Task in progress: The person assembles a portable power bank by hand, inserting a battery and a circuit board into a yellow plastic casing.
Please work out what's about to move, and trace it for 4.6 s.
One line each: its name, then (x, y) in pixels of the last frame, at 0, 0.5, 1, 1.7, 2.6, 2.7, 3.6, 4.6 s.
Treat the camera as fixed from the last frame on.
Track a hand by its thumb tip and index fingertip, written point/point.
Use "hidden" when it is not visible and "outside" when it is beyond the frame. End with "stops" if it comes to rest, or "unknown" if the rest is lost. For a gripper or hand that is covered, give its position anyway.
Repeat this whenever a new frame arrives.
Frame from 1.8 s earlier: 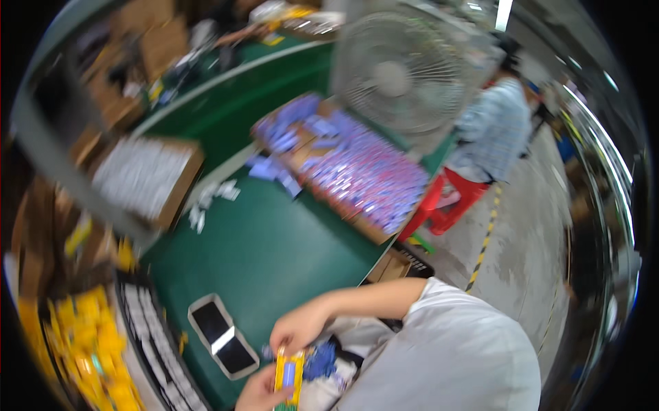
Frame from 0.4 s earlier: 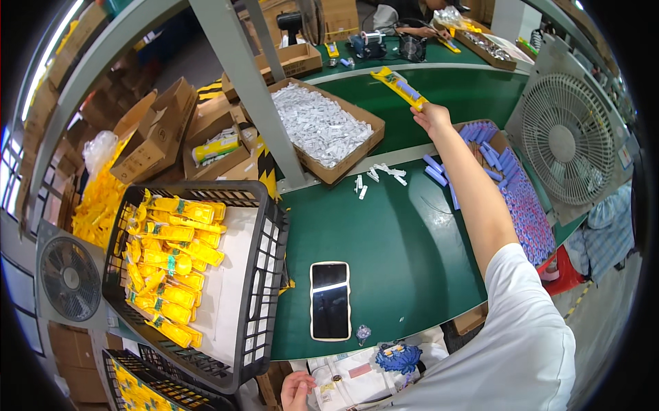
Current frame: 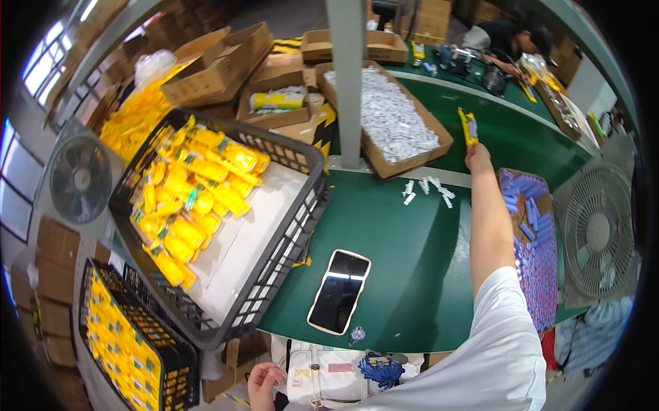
yellow plastic casing with battery fitted: (468, 127) (465, 127) (469, 130) (472, 151) stops
yellow plastic casing with circuit board: (227, 195) (227, 195) (227, 195) (222, 194) (296, 377) (308, 375) (333, 371) (333, 368)
left hand: (273, 371)/(274, 365) (289, 365)/(290, 359) (279, 366)/(280, 362) (230, 196)/(226, 210) (275, 378)/(273, 357) (299, 375)/(297, 346) (333, 386)/(338, 345) (351, 383)/(349, 372)
right hand: (471, 144)/(470, 141) (475, 143)/(472, 142) (473, 144)/(471, 143) (468, 217)/(474, 205) (335, 393)/(318, 368) (336, 390)/(322, 357) (348, 382)/(351, 378) (351, 391)/(359, 390)

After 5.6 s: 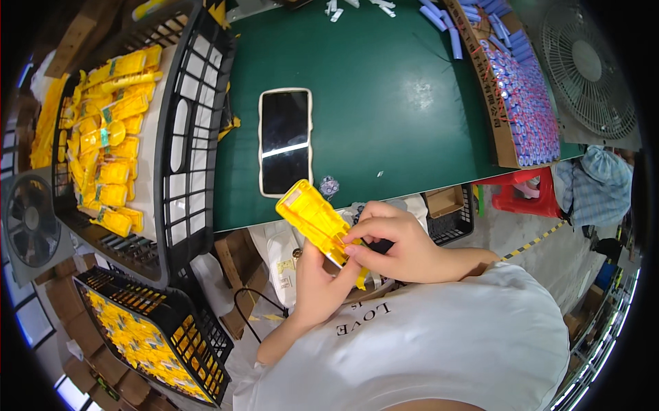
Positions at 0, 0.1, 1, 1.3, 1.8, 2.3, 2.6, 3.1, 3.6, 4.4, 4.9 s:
yellow plastic casing with circuit board: (322, 228) (325, 226) (319, 242) (324, 245) (329, 229) (305, 189) (309, 187) (305, 187) (305, 185) (309, 183) (303, 182)
purple cylindrical battery with wires: (432, 18) (432, 18) (432, 18) (432, 18) (426, 18) (328, 188) (320, 200) (312, 200) (310, 198) (315, 196) (307, 195)
left hand: (356, 254)/(341, 233) (360, 255)/(343, 233) (352, 255)/(344, 242) (350, 256)/(338, 240) (345, 247)/(337, 231) (334, 215)/(315, 196) (338, 219)/(316, 200) (336, 218)/(310, 199) (336, 217)/(313, 196) stops
right hand: (353, 256)/(351, 246) (350, 256)/(349, 246) (363, 269)/(367, 262) (423, 105)/(426, 92) (418, 17)/(420, 13) (337, 189)/(326, 155) (326, 200)/(321, 171) (316, 200)/(313, 174) (314, 202)/(313, 172) (323, 200)/(323, 176) (316, 199)/(316, 177)

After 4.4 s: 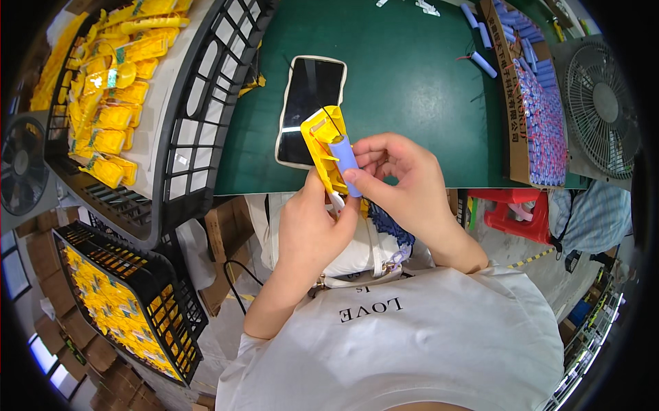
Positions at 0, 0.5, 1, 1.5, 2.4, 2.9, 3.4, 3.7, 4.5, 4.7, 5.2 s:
yellow plastic casing with circuit board: (332, 156) (326, 153) (322, 155) (336, 172) (336, 199) (332, 191) (335, 188) (335, 187) (349, 204) (362, 238) outside
purple cylindrical battery with wires: (347, 166) (338, 163) (334, 162) (341, 175) (335, 184) (333, 181) (337, 179) (338, 177) (357, 194) (371, 220) outside
small white plastic piece: hidden hidden hidden hidden (385, 3) (361, 48) (331, 143) (320, 138) hidden hidden hidden
left hand: (355, 195)/(335, 170) (354, 194)/(335, 168) (356, 198)/(335, 168) (352, 214)/(347, 191) (346, 209)/(345, 197) (348, 203)/(344, 193) (353, 203)/(345, 192) (350, 202)/(342, 193) (363, 222)/(356, 214) (366, 245)/(365, 238) (310, 189)/(317, 175)
right hand: (350, 174)/(353, 149) (343, 171)/(346, 148) (341, 171)/(347, 154) (338, 189)/(338, 135) (388, 8)/(389, 5) (375, 44)/(366, 43) (347, 130)/(348, 129) (336, 132)/(336, 134) (338, 151)/(329, 147) (367, 179)/(357, 177) (486, 20)/(475, 13)

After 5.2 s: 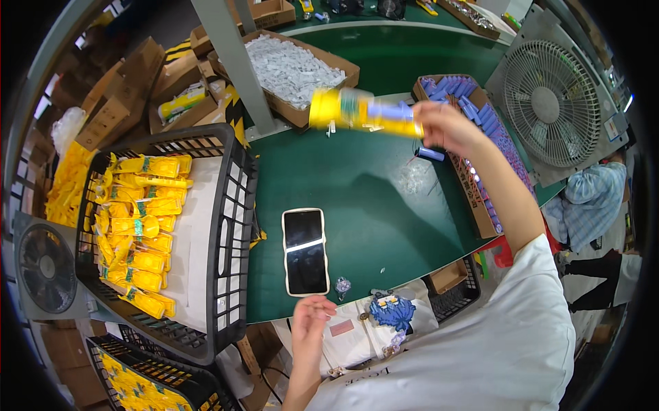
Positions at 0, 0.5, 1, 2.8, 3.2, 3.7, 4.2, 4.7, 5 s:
yellow plastic casing with circuit board: (366, 113) (374, 49) (372, 55) (385, 52) (385, 52) (385, 52) (385, 52) hidden hidden
purple cylindrical battery with wires: (389, 111) (379, 45) (377, 53) hidden hidden hidden hidden hidden hidden
yellow plastic casing with circuit board: hidden hidden hidden hidden (296, 334) (323, 309) (331, 306) (317, 304) (313, 303)
left hand: (316, 310)/(321, 297) (307, 369)/(303, 363) (303, 375)/(302, 370) (127, 243)/(104, 232) (262, 345)/(271, 302) (309, 315)/(308, 287) (336, 314)/(321, 288) (313, 309)/(321, 289) (329, 309)/(325, 296)
right hand: (416, 120)/(407, 117) (385, 59)/(384, 59) (381, 65)/(380, 67) (356, 285)/(348, 271) (325, 356)/(310, 323) (347, 336)/(346, 308) (353, 316)/(349, 313) (349, 324)/(350, 318) (348, 321)/(351, 316)

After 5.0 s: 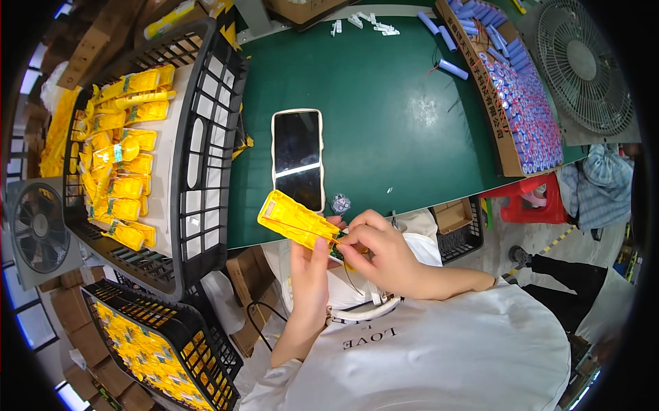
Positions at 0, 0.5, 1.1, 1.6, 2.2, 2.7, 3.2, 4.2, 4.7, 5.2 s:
yellow plastic casing with circuit board: (304, 225) (308, 228) (312, 225) (312, 227) (316, 218) (318, 217) (318, 216) (324, 210) (322, 208) (315, 209)
purple cylindrical battery with wires: (453, 69) (453, 69) (452, 67) (428, 88) (379, 187) (404, 153) (404, 136) (334, 218) (335, 213) (327, 215)
left hand: (322, 233)/(320, 217) (341, 237)/(320, 216) (340, 237)/(316, 217) (339, 238)/(312, 218) (347, 232)/(323, 212) (349, 233)/(326, 213) (350, 231)/(327, 212) (359, 234)/(332, 208) (357, 234)/(330, 203) (355, 236)/(325, 204)
right hand: (345, 250)/(349, 244) (350, 251)/(356, 245) (456, 82)/(460, 65) (430, 95)/(418, 82) (391, 213)/(379, 211) (400, 150)/(394, 142) (404, 142)/(403, 127) (342, 228)/(340, 207) (344, 229)/(339, 202) (336, 230)/(336, 211)

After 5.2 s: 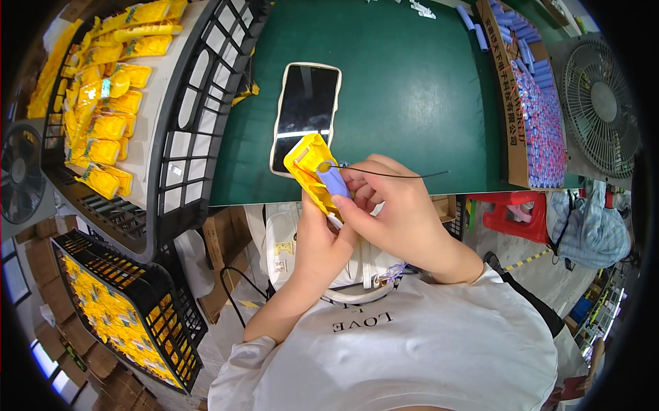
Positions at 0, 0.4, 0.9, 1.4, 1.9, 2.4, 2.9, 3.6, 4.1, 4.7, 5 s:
yellow plastic casing with circuit board: (316, 175) (318, 175) (318, 178) (322, 177) (314, 194) (315, 195) hidden hidden (327, 202) (365, 201) (368, 195)
purple cylindrical battery with wires: (335, 183) (332, 183) (324, 178) (329, 183) (314, 195) (301, 187) hidden hidden hidden (370, 208) (374, 205)
small white plastic piece: hidden hidden hidden hidden hidden hidden (405, 10) (397, 29) (389, 51) (419, 137) (375, 173)
left hand: (355, 211)/(328, 171) (357, 211)/(330, 172) (339, 198)/(326, 175) (342, 200)/(329, 175) (334, 206)/(317, 184) (311, 199)/(306, 176) (315, 199)/(299, 163) unknown
right hand: (342, 200)/(344, 180) (340, 199)/(341, 180) (351, 190)/(346, 172) (328, 176)/(320, 144) (344, 130)/(328, 103) (432, 24)/(435, 23) (413, 33)/(414, 29) (406, 35)/(406, 32) (389, 55)/(386, 50) (432, 143)/(426, 130) (399, 168)/(396, 158)

